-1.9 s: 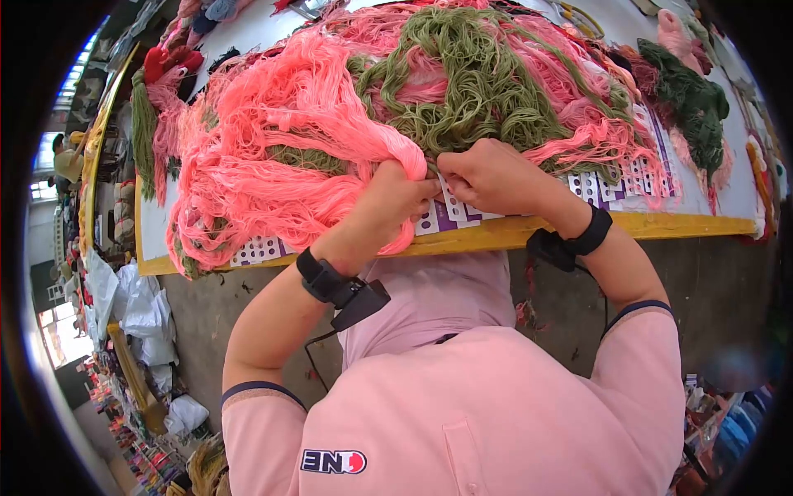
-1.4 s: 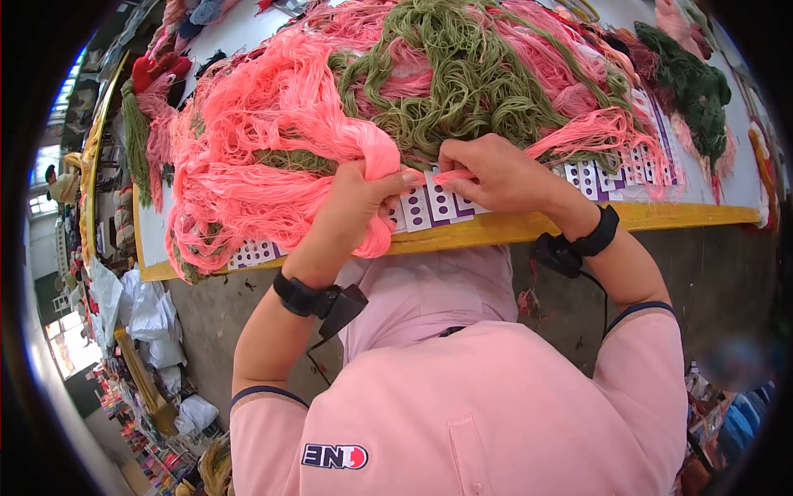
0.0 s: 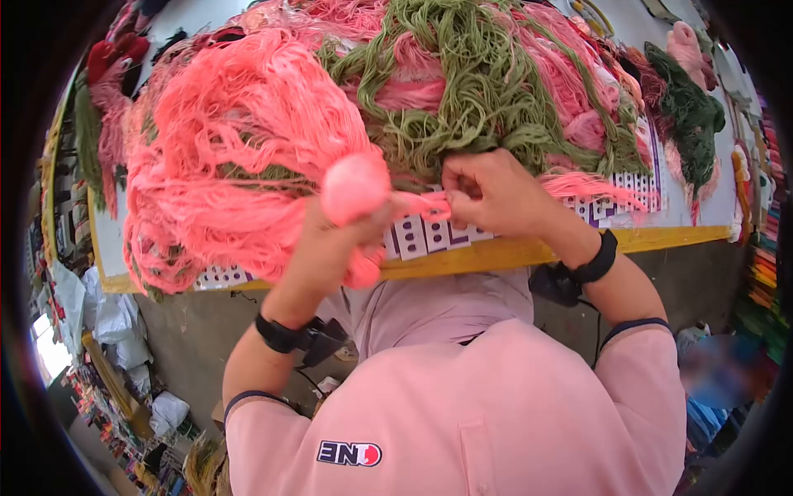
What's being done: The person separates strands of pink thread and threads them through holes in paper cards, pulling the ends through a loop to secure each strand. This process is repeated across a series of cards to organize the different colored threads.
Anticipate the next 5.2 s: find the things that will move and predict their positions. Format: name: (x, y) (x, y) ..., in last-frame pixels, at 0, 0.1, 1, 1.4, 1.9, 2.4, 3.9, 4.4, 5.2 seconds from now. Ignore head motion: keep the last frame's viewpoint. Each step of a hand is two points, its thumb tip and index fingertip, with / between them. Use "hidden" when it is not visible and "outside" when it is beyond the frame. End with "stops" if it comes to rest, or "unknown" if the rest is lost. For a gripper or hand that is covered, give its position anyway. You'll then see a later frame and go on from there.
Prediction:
large pink thread skein: (254, 149) (236, 173) (229, 209) (203, 193) (225, 176) (245, 183) (226, 188) (233, 183) (240, 183)
pink thread strand bunch: (582, 188) (380, 208) (416, 213) (346, 189) hidden hidden hidden hidden hidden
left hand: (384, 217)/(397, 205) (281, 208)/(286, 177) (401, 219)/(406, 209) (202, 173)/(206, 188) (392, 130)/(416, 126) (382, 153)/(413, 134) (392, 208)/(390, 162) (397, 209)/(391, 154) (402, 208)/(396, 148)
right hand: (458, 199)/(460, 197) (461, 207)/(463, 205) (440, 223)/(439, 209) (441, 221)/(437, 186) (464, 178)/(454, 155) (436, 191)/(429, 195) (427, 192)/(425, 204) (431, 197)/(427, 208) (422, 212)/(421, 211)

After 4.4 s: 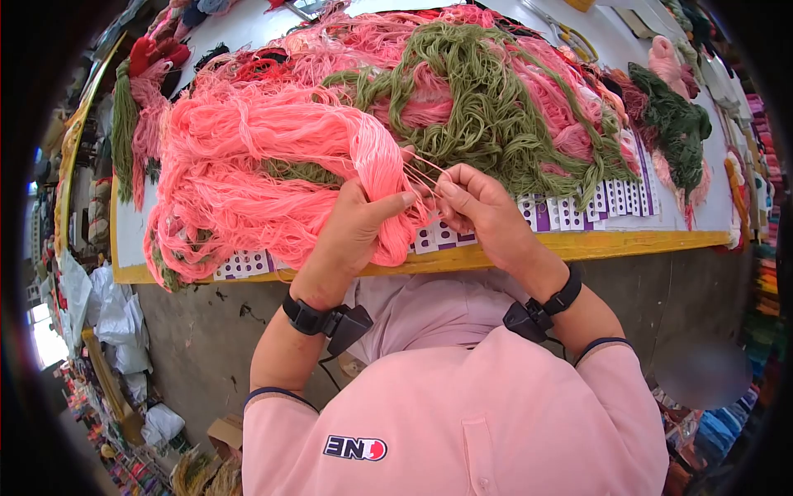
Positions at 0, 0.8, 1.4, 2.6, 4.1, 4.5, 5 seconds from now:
right hand: (441, 185)/(438, 196) (435, 199)/(434, 200) (425, 207)/(425, 210) (434, 202)/(432, 203) (413, 207)/(406, 200) (427, 203)/(424, 205) (418, 201)/(423, 200)

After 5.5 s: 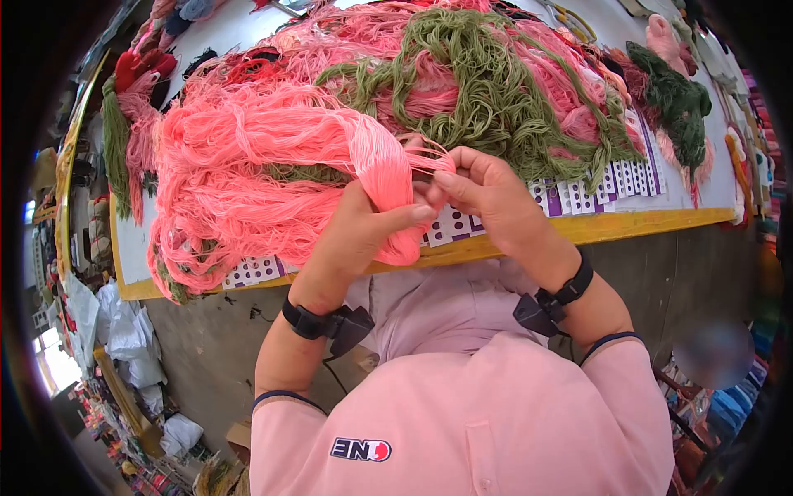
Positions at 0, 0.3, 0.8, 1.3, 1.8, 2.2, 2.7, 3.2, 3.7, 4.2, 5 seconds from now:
large pink thread skein: (275, 167) (256, 166) (223, 161) (267, 159) (302, 141) (301, 145) (298, 136) (299, 136) (303, 135) (309, 132) (312, 134)
pink thread strand bunch: (430, 161) (435, 179) (514, 140) (672, 187) (665, 179) (623, 178) (615, 175) (613, 175) stops
left hand: (431, 206)/(428, 176) (363, 195)/(369, 186) (95, 131)/(110, 111) (359, 85)/(367, 93) (466, 188)/(466, 187) (475, 197)/(464, 203) (472, 195)/(468, 198) (461, 189)/(453, 193) (461, 190)/(456, 195) (463, 190)/(458, 196) (467, 190)/(463, 194)
right hand: (438, 176)/(437, 178) (461, 194)/(464, 195) (666, 140)/(662, 169) (602, 184)/(599, 165) (588, 143)/(586, 141) (503, 180)/(505, 180) (487, 187)/(487, 180) (492, 187)/(494, 184) (492, 192)/(496, 187) (492, 193)/(494, 180) (488, 193)/(490, 186)

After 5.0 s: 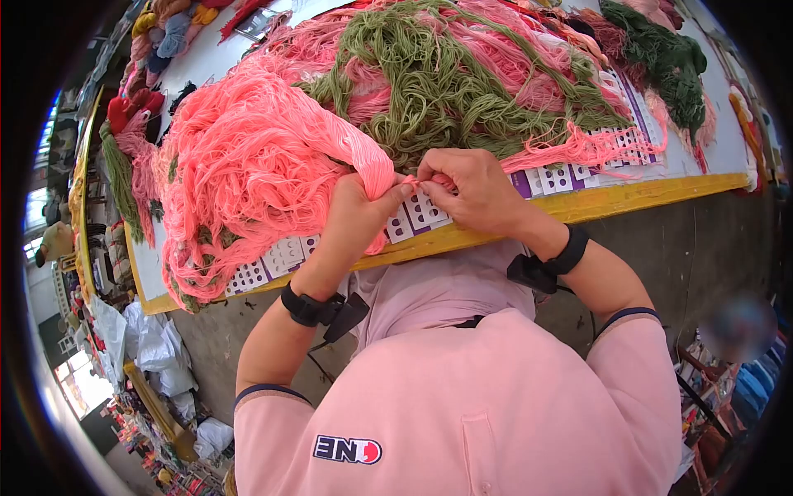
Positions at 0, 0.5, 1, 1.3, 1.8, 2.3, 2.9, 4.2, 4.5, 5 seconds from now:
large pink thread skein: (258, 161) (258, 161) (256, 162) (256, 165) (257, 167) (255, 167) (260, 162) (240, 187) (247, 189) (228, 195)
pink thread strand bunch: (567, 149) (566, 150) (566, 149) (566, 150) (568, 151) (569, 152) (573, 151) (390, 192) (411, 184) (350, 176)
left hand: (410, 186)/(411, 189) (409, 182)/(408, 191) (409, 183)/(407, 194) (409, 184)/(409, 188) (414, 196)/(418, 190) (416, 184)/(420, 179) (376, 178)/(403, 173) (376, 168)/(383, 171) (402, 186)/(408, 189) (204, 154)/(208, 156)

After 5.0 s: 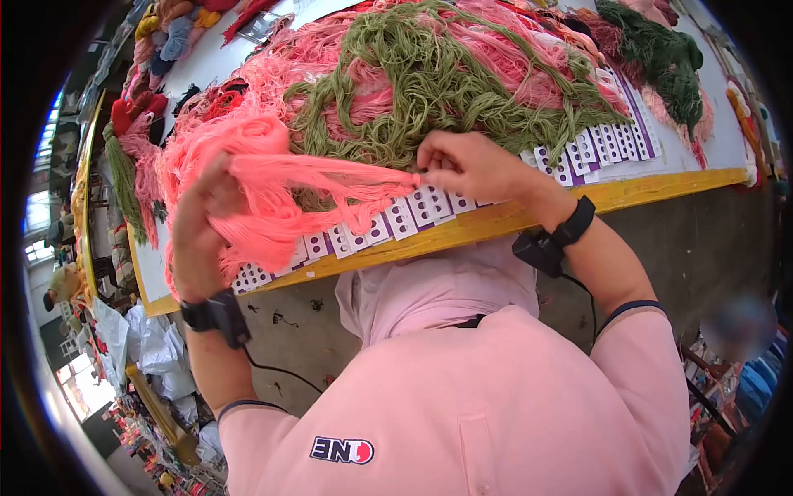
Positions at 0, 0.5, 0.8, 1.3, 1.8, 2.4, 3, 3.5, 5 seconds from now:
large pink thread skein: (233, 192) (269, 166) (281, 170) (276, 167) (274, 166) (276, 165) stops
left hand: (210, 151)/(214, 154) (395, 101)/(431, 104) (404, 137)/(440, 135) (429, 165)/(427, 143) (423, 172)/(431, 146) (428, 174)/(432, 146) (425, 172)/(429, 148) (422, 161)/(425, 141) (424, 170)/(425, 138)
right hand: (435, 178)/(426, 163) (477, 123)/(470, 126) (431, 166)/(433, 172) (444, 165)/(445, 174) (456, 155)/(452, 163) (445, 169)/(443, 175) stops

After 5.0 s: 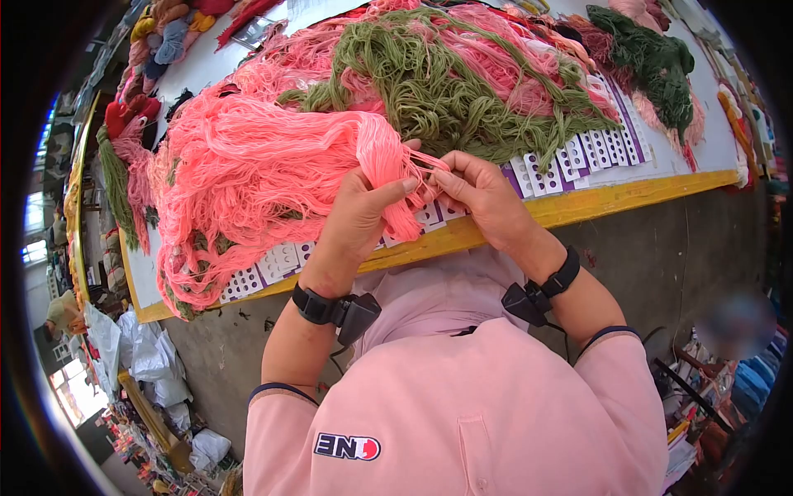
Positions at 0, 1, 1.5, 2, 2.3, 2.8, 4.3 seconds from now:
large pink thread skein: (273, 170) (273, 170) (271, 171) (270, 171) (270, 171) (272, 171) (218, 201)
pink thread strand bunch: (429, 162) (428, 159) (431, 165) (429, 166) (428, 165) (429, 169) (637, 202)
left hand: (414, 178)/(416, 146) (418, 182)/(420, 162) (411, 175)/(413, 148) (408, 178)/(412, 152) (416, 180)/(418, 149) (393, 157)/(413, 144) (114, 195)/(109, 186)
right hand: (436, 174)/(433, 181) (428, 168)/(427, 171) (427, 182)/(427, 185) (436, 179)/(433, 185) (437, 177)/(433, 186) (421, 183)/(422, 185) (750, 191)/(751, 193)

